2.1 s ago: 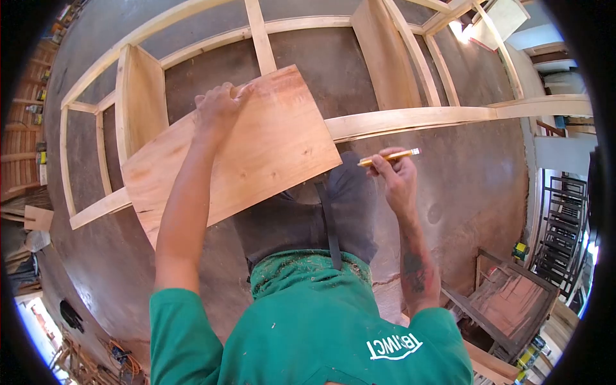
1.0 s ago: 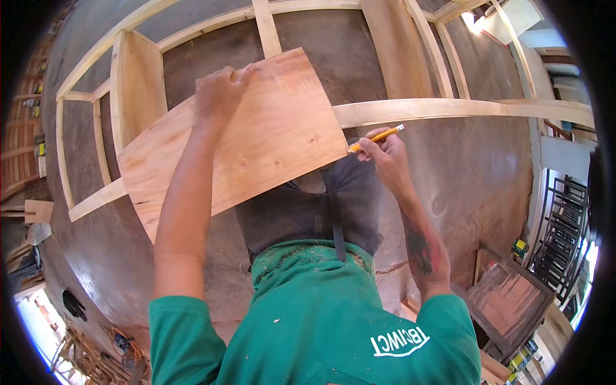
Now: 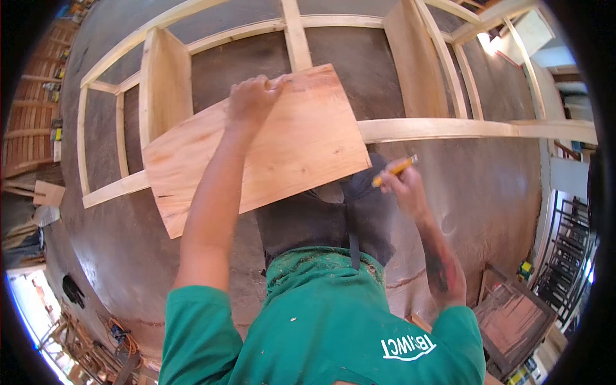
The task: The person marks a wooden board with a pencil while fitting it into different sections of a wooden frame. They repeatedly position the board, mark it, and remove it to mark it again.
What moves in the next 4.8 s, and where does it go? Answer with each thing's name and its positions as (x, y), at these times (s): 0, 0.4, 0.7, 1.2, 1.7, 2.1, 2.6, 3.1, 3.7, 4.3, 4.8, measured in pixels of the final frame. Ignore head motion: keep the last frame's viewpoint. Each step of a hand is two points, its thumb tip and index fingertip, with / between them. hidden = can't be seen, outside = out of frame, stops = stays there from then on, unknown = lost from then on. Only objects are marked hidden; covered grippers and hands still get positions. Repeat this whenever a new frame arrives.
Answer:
wooden board: (262, 144) (258, 142) (256, 144) (190, 194) (116, 154) (162, 162) (154, 158) stops
yellow pencil: (396, 170) (388, 219) (403, 229) (403, 224) (401, 223) (413, 218) (420, 246) (478, 271) (492, 255) (520, 156) (491, 108)
left hand: (283, 80)/(263, 89) (278, 81)/(263, 79) (239, 112)/(214, 120) (173, 206)/(137, 215) (121, 174)/(99, 190) (177, 206)/(159, 202) (206, 204)/(175, 176) (330, 128)/(303, 118) (324, 125)/(300, 131) (311, 124)/(293, 133) (310, 118)/(279, 126)
right hand: (385, 174)/(386, 173) (379, 220)/(381, 217) (395, 228)/(396, 226) (394, 222)/(395, 219) (392, 222)/(393, 218) (405, 216)/(406, 213) (414, 241)/(414, 240) (474, 263)/(476, 262) (487, 246)/(489, 245) (515, 150)/(515, 150) (489, 106)/(489, 108)

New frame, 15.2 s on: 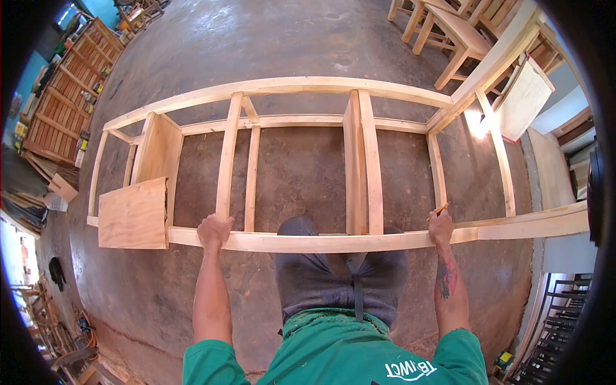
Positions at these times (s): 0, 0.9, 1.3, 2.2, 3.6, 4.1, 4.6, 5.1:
wooden board: (355, 164) (355, 164) (355, 164) (355, 164) (355, 164) (355, 164) (354, 171) (351, 176)
left hand: (231, 219)/(220, 221) (231, 219)/(219, 222) (231, 219)/(219, 221) (231, 219)/(219, 221) (230, 221)/(220, 220) (229, 217)/(215, 209) (367, 157)/(340, 156) (355, 168)/(339, 156)

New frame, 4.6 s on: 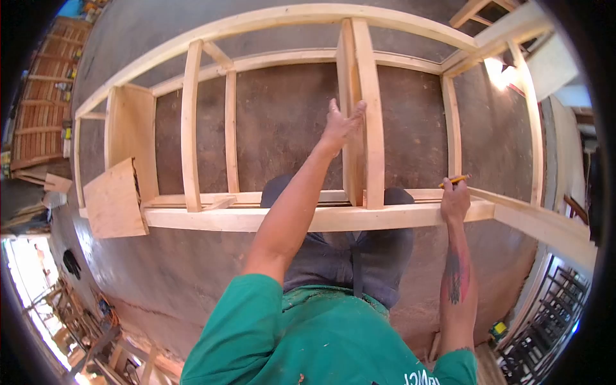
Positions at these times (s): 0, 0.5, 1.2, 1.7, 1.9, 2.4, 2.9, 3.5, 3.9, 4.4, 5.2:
wooden board: (351, 117) (345, 123) (342, 121) (331, 113) (332, 112) (327, 116) (324, 116) (327, 115) (325, 115) (328, 113) (322, 107)
left hand: (365, 105)/(332, 100) (350, 117)/(330, 101) (337, 119)/(328, 107) (334, 118)/(326, 104) (333, 118)/(324, 100) (328, 116)/(323, 100) (324, 116)/(322, 100) (328, 115)/(323, 98) (326, 116)/(319, 101) (327, 113)/(321, 97) (313, 110)/(309, 91)

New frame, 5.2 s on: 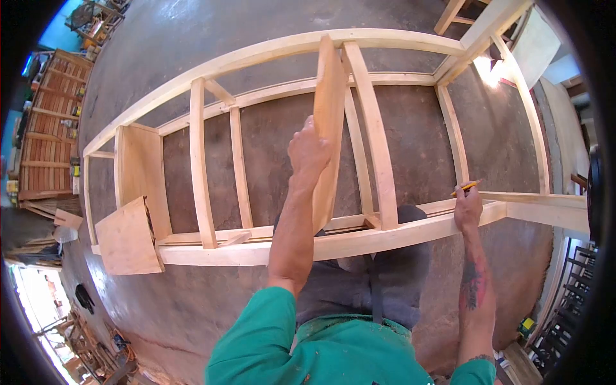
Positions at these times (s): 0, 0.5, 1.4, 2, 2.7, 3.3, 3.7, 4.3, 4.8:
yellow pencil: (465, 188) (461, 180) (479, 189) (474, 188) stops
wooden board: (327, 135) (308, 128) (429, 140) (421, 123) (437, 139) (431, 135) (404, 134) (405, 141) (397, 136)
left hand: (319, 139)/(313, 121) (284, 113)/(272, 75) (431, 85)/(423, 85) (429, 71)/(420, 73) (461, 85)/(452, 76) (436, 130)/(438, 105) (407, 136)/(404, 114) (409, 137)/(403, 134) (400, 131)/(395, 124)
right hand: (459, 187)/(462, 189) (458, 186)/(463, 178) (476, 186)/(475, 184) (472, 184)/(473, 184) (469, 183)/(470, 183) stops

